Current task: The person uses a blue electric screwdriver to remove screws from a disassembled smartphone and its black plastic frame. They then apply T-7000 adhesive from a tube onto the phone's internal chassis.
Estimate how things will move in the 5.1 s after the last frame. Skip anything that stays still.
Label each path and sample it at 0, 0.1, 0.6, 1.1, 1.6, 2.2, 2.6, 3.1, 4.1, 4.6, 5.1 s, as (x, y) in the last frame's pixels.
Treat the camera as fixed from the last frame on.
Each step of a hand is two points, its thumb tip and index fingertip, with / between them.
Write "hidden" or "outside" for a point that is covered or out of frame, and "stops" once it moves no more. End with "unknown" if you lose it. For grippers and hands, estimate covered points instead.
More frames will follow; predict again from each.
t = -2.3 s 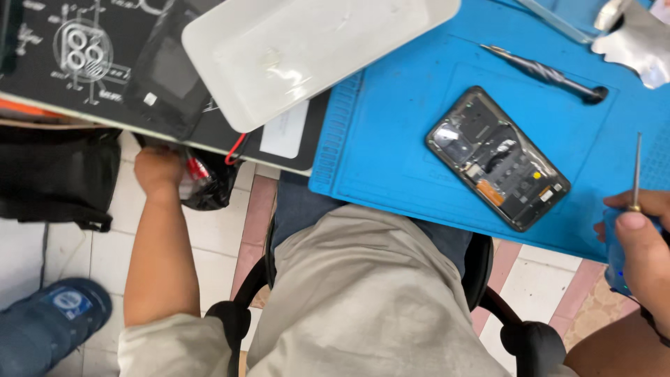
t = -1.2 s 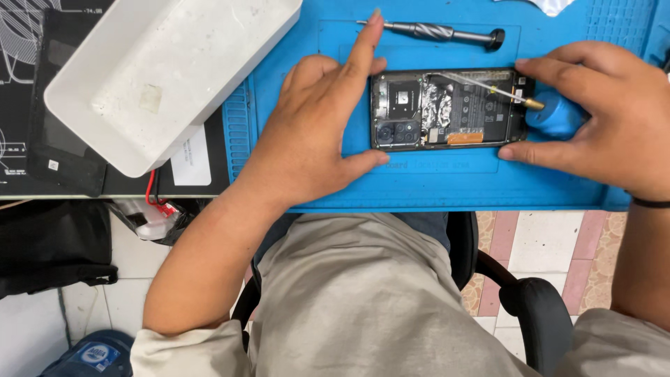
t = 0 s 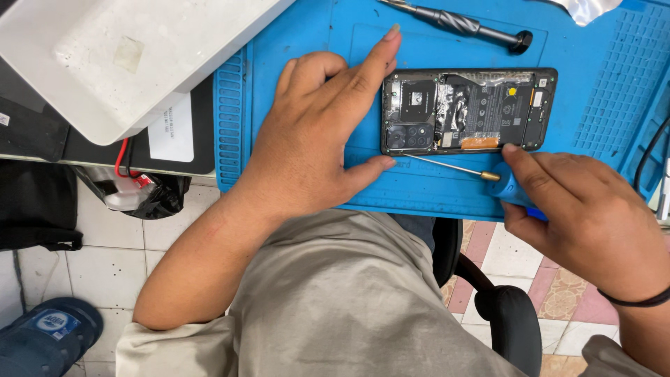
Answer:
blue electric screwdriver: (517, 185) (512, 187) (508, 235) (450, 267) (434, 265) (426, 258) (443, 258) (437, 253) (427, 248) (423, 249) (415, 241)
disassembled smartphone: (468, 111) (468, 111) (475, 108) (484, 115) stops
left hand: (391, 163)/(395, 31) (391, 162)/(396, 32) (393, 166)/(399, 39) (418, 202)/(414, 77) (417, 213)/(401, 68) (417, 209)/(407, 72) (413, 222)/(405, 74) (419, 210)/(404, 72) (416, 208)/(393, 70) (415, 209)/(384, 61) (414, 194)/(381, 62)
right hand: (511, 206)/(508, 149) (508, 205)/(504, 150) (489, 254)/(498, 190) (429, 273)/(457, 226) (413, 271)/(439, 233) (410, 267)/(433, 225) (420, 266)/(445, 224) (417, 262)/(441, 221) (409, 258)/(438, 215) (404, 256)/(442, 217) (395, 246)/(436, 213)

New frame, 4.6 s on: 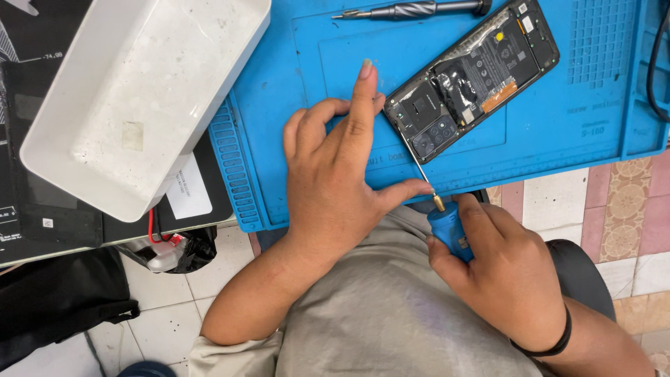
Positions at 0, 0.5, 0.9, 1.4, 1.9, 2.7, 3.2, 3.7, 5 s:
blue electric screwdriver: (451, 231) (441, 225) (441, 225) (440, 224) (439, 224) (432, 222) (429, 222) (429, 221) (437, 223)
left hand: (432, 196)/(365, 69) (428, 182)/(363, 70) (420, 176)/(359, 72) (421, 175)/(359, 71) (418, 167)/(351, 68) (420, 169)/(354, 69) (422, 175)/(350, 70) (429, 178)/(350, 70) (432, 179)/(346, 70)
right hand: (434, 243)/(461, 195) (422, 235)/(454, 193) (421, 234)/(451, 190) (420, 234)/(448, 190) (419, 235)/(446, 189) (413, 232)/(440, 189) (412, 233)/(436, 189) (410, 232)/(438, 190) (417, 236)/(440, 189)

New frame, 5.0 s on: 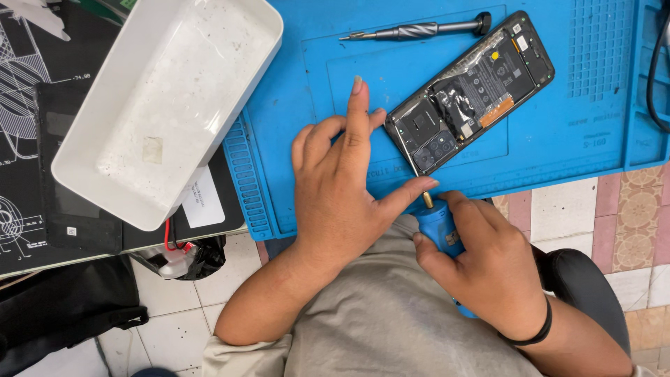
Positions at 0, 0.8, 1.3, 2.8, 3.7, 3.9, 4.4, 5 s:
blue electric screwdriver: (441, 228) (470, 291) (463, 278) (474, 248) (461, 224) (462, 224) (475, 219) (610, 115)
left hand: (436, 186)/(354, 84) (385, 313)/(381, 303) (321, 340)/(318, 337) (322, 310)/(304, 245) (444, 171)/(373, 58) (442, 173)/(376, 61) (445, 171)/(377, 57) (441, 177)/(381, 54)
right hand: (421, 240)/(444, 196) (452, 311)/(441, 289) (453, 285)/(440, 266) (471, 245)/(448, 201) (445, 234)/(455, 193) (446, 234)/(454, 193) (457, 229)/(462, 181) (580, 142)/(603, 72)

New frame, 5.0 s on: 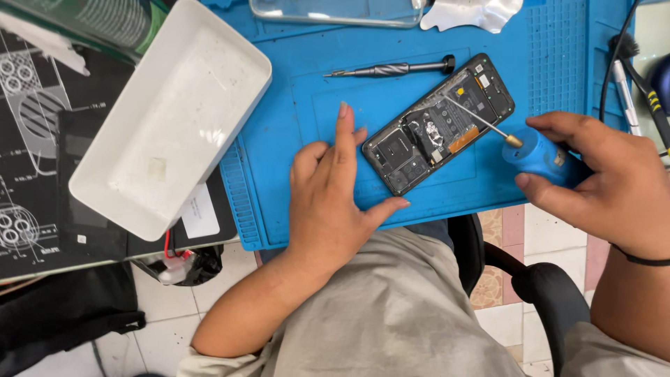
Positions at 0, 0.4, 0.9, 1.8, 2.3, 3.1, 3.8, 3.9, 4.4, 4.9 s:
blue electric screwdriver: (542, 160) (506, 173) (480, 143) (482, 136) (485, 140) (490, 145) (493, 135) (498, 131) (557, 184) (504, 268)
disassembled smartphone: (438, 126) (418, 147) (414, 161) (423, 184) (423, 184) (423, 184) (411, 160) (415, 157) (424, 149) (425, 153)
left hand: (403, 209)/(341, 112) (376, 212)/(334, 108) (375, 220)/(327, 108) (357, 237)/(240, 57) (367, 307)/(323, 1) unknown
right hand: (521, 182)/(534, 125) (495, 194)/(491, 145) (475, 167)/(455, 120) (475, 159)/(461, 116) (475, 158)/(474, 139) (494, 174)/(477, 126) (490, 163)/(478, 118) (498, 158)/(482, 115) (540, 209)/(534, 155) (508, 288)/(475, 252)

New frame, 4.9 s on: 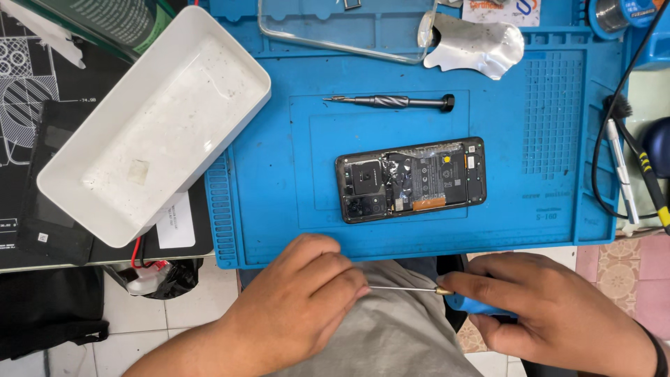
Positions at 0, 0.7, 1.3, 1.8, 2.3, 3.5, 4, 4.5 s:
blue electric screwdriver: (476, 304) (486, 310) (531, 266) (567, 218) (531, 197) (495, 284) (440, 288) (451, 282)
black plastic phone back cover: (52, 191) (52, 191) (52, 191) (52, 191) (63, 201) (246, 118) (308, 105) (334, 99)
left hand: (360, 301)/(360, 286) (302, 333)/(294, 314) (147, 288)/(147, 291) (136, 257)/(140, 280) (79, 237)/outside (221, 161)/(331, 148) (264, 143)/(374, 151) (273, 129)/(381, 148)
right hand: (478, 324)/(450, 284) (498, 336)/(466, 299) (511, 275)/(507, 236) (532, 209)/(553, 163) (490, 152)/(523, 97) (496, 290)/(481, 230) (433, 307)/(428, 258) (439, 301)/(442, 250)

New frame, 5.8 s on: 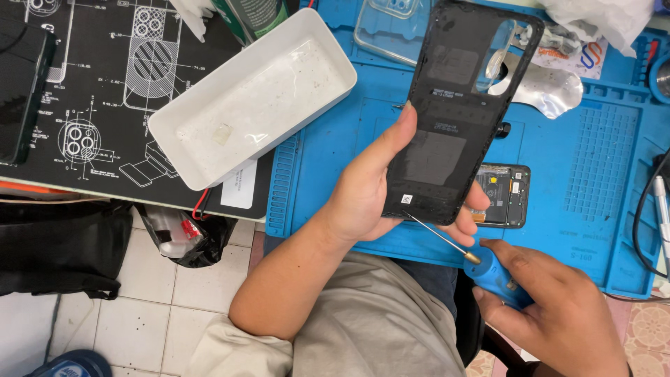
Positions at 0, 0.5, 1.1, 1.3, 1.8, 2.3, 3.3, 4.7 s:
blue electric screwdriver: (498, 281) (499, 277) (490, 272) (474, 277) (451, 283) (430, 287) (420, 287) (434, 291)
black plastic phone back cover: (457, 113) (460, 116) (446, 109) (418, 103) (370, 93) (356, 96) (366, 125) (361, 155)
left hand: (398, 110)/(467, 150) (399, 115)/(473, 156) (382, 107)/(464, 149) (359, 107)/(458, 152) (309, 116)/(443, 143) (291, 136)/(450, 141) (315, 146)/(436, 99) (215, 145)/(418, 106)
right hand: (482, 293)/(492, 246) (486, 293)/(493, 244) (476, 289)/(488, 243) (462, 293)/(471, 245) (435, 300)/(446, 250) (413, 305)/(424, 251) (404, 305)/(415, 251) (421, 313)/(424, 260)

